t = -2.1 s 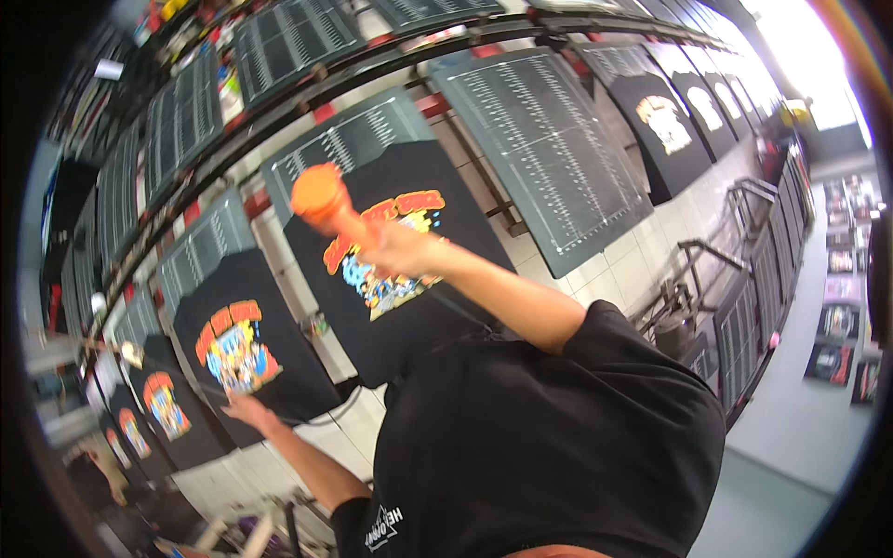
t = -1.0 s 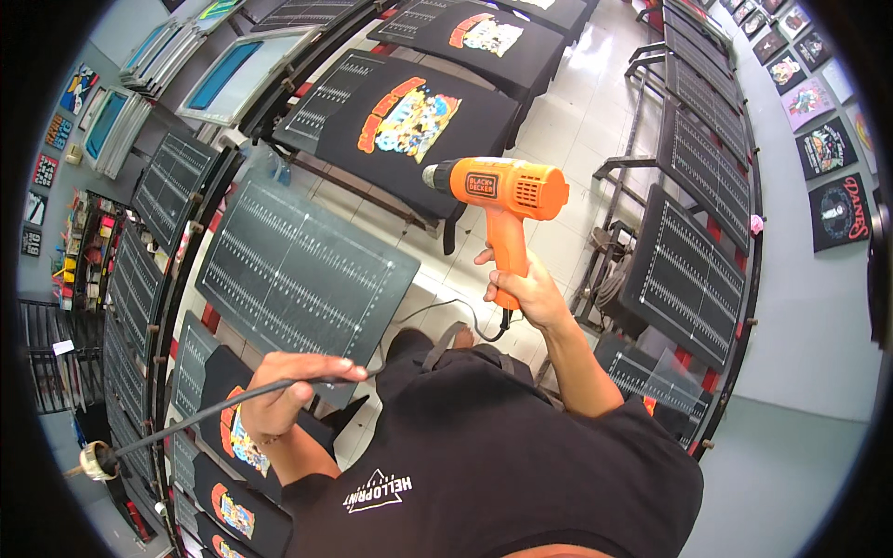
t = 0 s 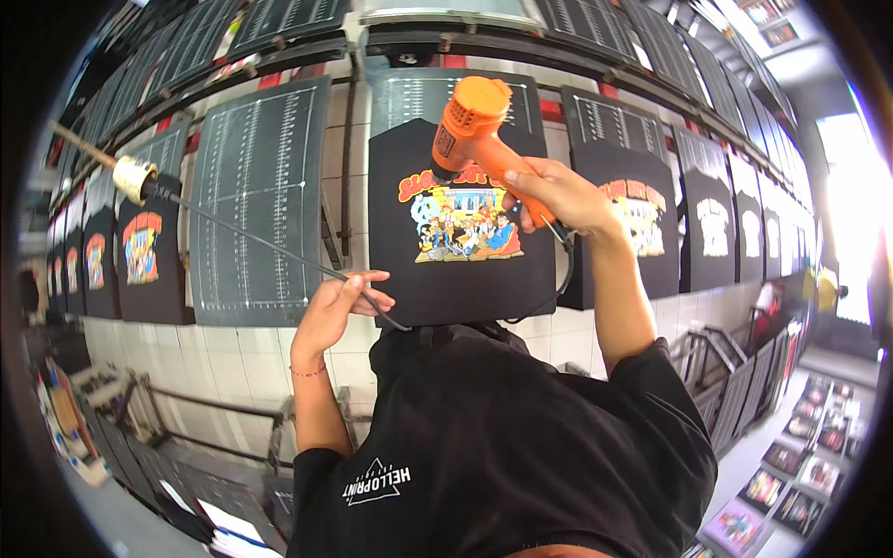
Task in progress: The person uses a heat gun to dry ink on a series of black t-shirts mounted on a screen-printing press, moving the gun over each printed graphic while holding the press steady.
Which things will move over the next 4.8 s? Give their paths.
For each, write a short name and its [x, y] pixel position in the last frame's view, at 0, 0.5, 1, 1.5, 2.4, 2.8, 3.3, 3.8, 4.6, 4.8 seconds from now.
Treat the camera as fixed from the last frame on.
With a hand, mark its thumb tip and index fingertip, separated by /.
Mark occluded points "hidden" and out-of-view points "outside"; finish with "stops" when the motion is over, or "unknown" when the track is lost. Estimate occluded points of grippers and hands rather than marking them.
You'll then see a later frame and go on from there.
orange heat gun: [479, 137] [419, 148] [409, 161] [405, 163] [430, 146] [437, 153] [453, 139] [465, 139] [489, 143] [493, 147]
black power cord with plug: [265, 243] [237, 251] [225, 252] [235, 234] stops
left hand: [357, 272]/[385, 294] [287, 269]/[307, 276] [268, 267]/[283, 277] [285, 249]/[294, 256] stops
right hand: [506, 174]/[498, 180] [438, 181]/[442, 190] [433, 195]/[437, 202] [429, 197]/[434, 203] [447, 184]/[453, 190] [455, 183]/[457, 189] [466, 176]/[468, 184] [480, 177]/[483, 186] [501, 178]/[497, 185] [505, 178]/[504, 186]

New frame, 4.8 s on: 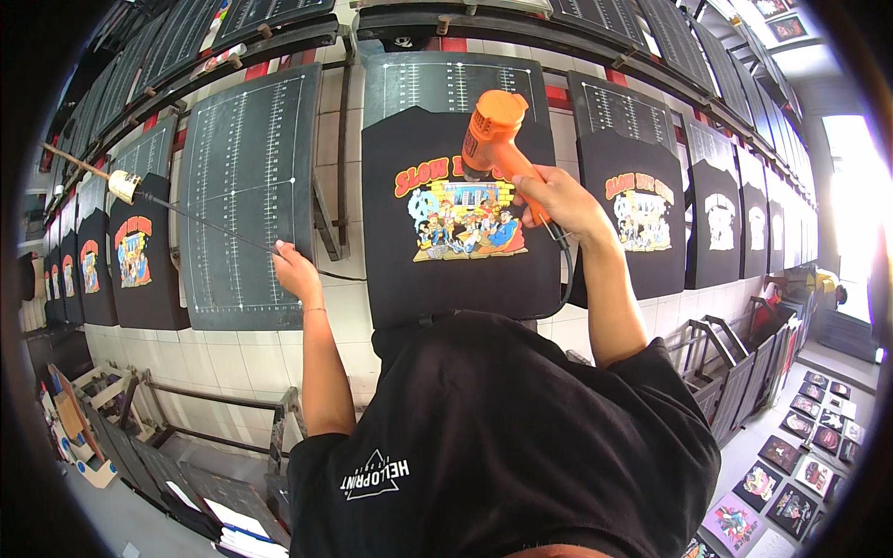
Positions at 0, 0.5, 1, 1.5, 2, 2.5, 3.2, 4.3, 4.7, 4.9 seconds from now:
orange heat gun: [498, 141] [512, 140] [528, 142] [537, 146] [550, 150] [559, 154] [571, 163] [480, 151] [573, 160] [510, 139]
right hand: [511, 176]/[509, 183] [523, 179]/[522, 191] [536, 182]/[534, 189] [543, 185]/[539, 191] [555, 189]/[551, 195] [561, 193]/[558, 201] [573, 205]/[568, 207] [491, 197]/[490, 201] [574, 198]/[568, 201] [517, 177]/[512, 178]

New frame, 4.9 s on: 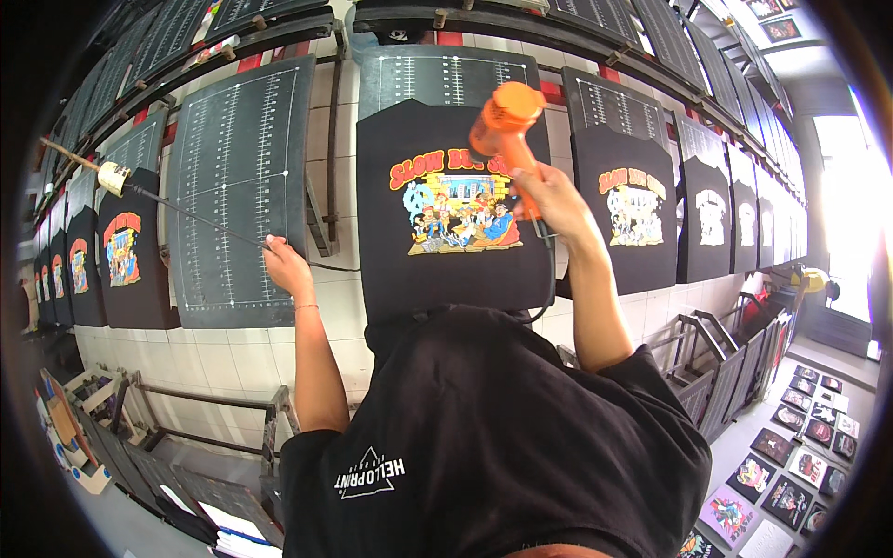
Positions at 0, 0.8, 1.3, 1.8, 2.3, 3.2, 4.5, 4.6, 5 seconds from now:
orange heat gun: [508, 133] [526, 178] [685, 194] [660, 160] [645, 170] [646, 163] [660, 161] [659, 166] [666, 159]
black power cord with plug: [219, 227] [293, 329] [609, 300] [449, 232] [403, 247] [397, 245] [399, 251] [401, 245] [398, 255]
left hand: [269, 236]/[286, 244] [427, 342]/[439, 353] [677, 335]/[669, 333] [506, 262]/[505, 291] [458, 272]/[448, 282] stops
right hand: [515, 170]/[509, 172] [541, 234]/[536, 238] [696, 230]/[684, 233] [674, 190]/[662, 192] [662, 201]/[651, 202] [660, 197]/[649, 198] [671, 194]/[660, 194] stops

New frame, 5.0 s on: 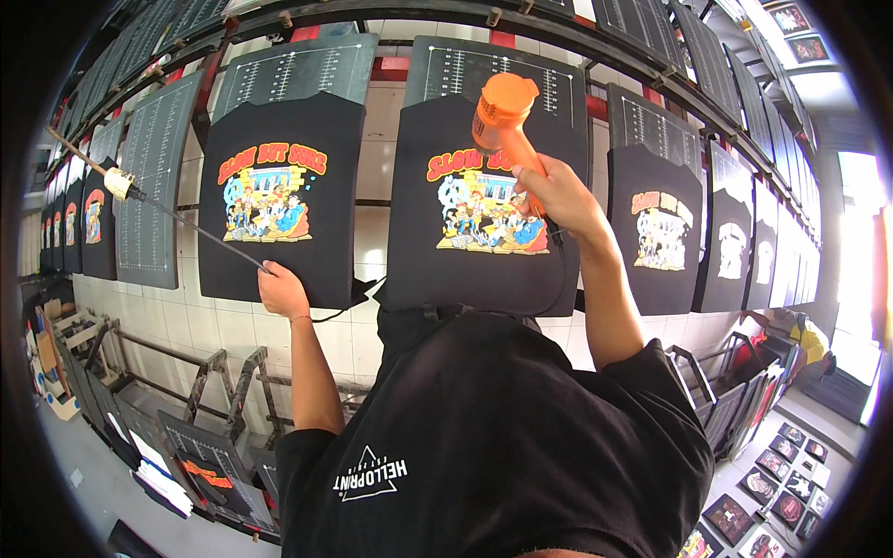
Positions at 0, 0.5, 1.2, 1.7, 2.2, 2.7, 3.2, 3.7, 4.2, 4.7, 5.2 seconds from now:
orange heat gun: [507, 124] [519, 134] [536, 140] [551, 147] [569, 152] [589, 160] [599, 166] [602, 169] [583, 158] [452, 143] [562, 190]
black power cord with plug: [215, 240] [217, 235] [218, 236] [215, 238] [214, 238] [218, 260] [216, 254] [217, 253] [218, 248] [216, 244] [303, 286]
left hand: [267, 262]/[271, 272] [266, 261]/[271, 272] [265, 262]/[270, 273] [265, 261]/[269, 274] [263, 262]/[269, 272] [272, 278]/[280, 285] [269, 274]/[272, 281] [270, 274]/[272, 282] [272, 272]/[273, 282] [270, 272]/[276, 277] [419, 314]/[425, 334]
right hand: [514, 171]/[514, 176] [532, 173]/[530, 180] [547, 178]/[543, 186] [563, 184]/[559, 193] [576, 190]/[571, 197] [596, 195]/[587, 201] [604, 202]/[596, 207] [604, 206]/[596, 213] [587, 196]/[579, 201] [470, 187]/[465, 192] [567, 256]/[562, 244]

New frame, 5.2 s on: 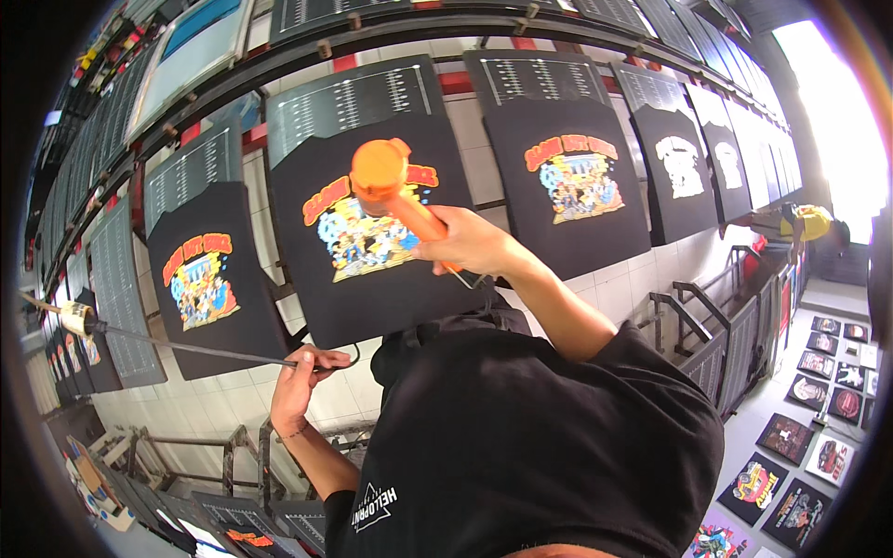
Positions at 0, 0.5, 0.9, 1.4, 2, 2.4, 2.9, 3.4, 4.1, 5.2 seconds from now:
orange heat gun: [388, 188] [605, 153] [602, 97] [561, 122] [565, 131] [562, 134] [570, 128] [580, 121] [598, 114] [619, 123]
black power cord with plug: [209, 352] [471, 291] [421, 256] [296, 302] [302, 294] [303, 274] [304, 280] [303, 285] stops
left hand: [307, 349]/[326, 365] [566, 294]/[553, 274] [542, 272]/[538, 284] [366, 295]/[372, 300] [371, 285]/[372, 295] stops
right hand: [413, 252]/[418, 239] [623, 198]/[611, 197] [623, 138]/[605, 136] [585, 160]/[578, 159] [592, 173]/[586, 171] [592, 172]/[584, 170] [595, 164]/[590, 162] [602, 158]/[597, 158] [613, 152]/[608, 150] [631, 154]/[624, 152]

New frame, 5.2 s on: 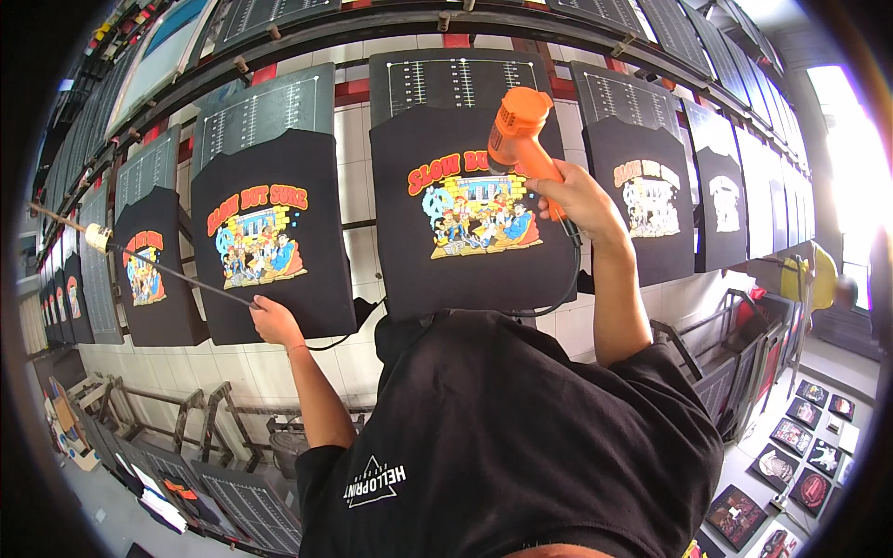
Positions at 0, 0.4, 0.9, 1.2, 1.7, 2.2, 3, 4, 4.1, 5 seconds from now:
orange heat gun: [522, 138] [542, 133] [550, 141] [558, 145] [572, 146] [577, 156] [451, 139] [687, 198] [697, 201] [667, 153]
black power cord with plug: [199, 286] [199, 287] [199, 288] [198, 286] [197, 289] [198, 288] hidden [434, 332] [526, 325] [375, 287]
right hand: [529, 182]/[529, 177] [544, 182]/[542, 177] [553, 187]/[553, 182] [562, 188]/[559, 183] [570, 188]/[568, 182] [575, 203]/[573, 198] [455, 204]/[456, 203] [693, 247]/[678, 234] [705, 250]/[690, 234] [682, 187]/[676, 187]

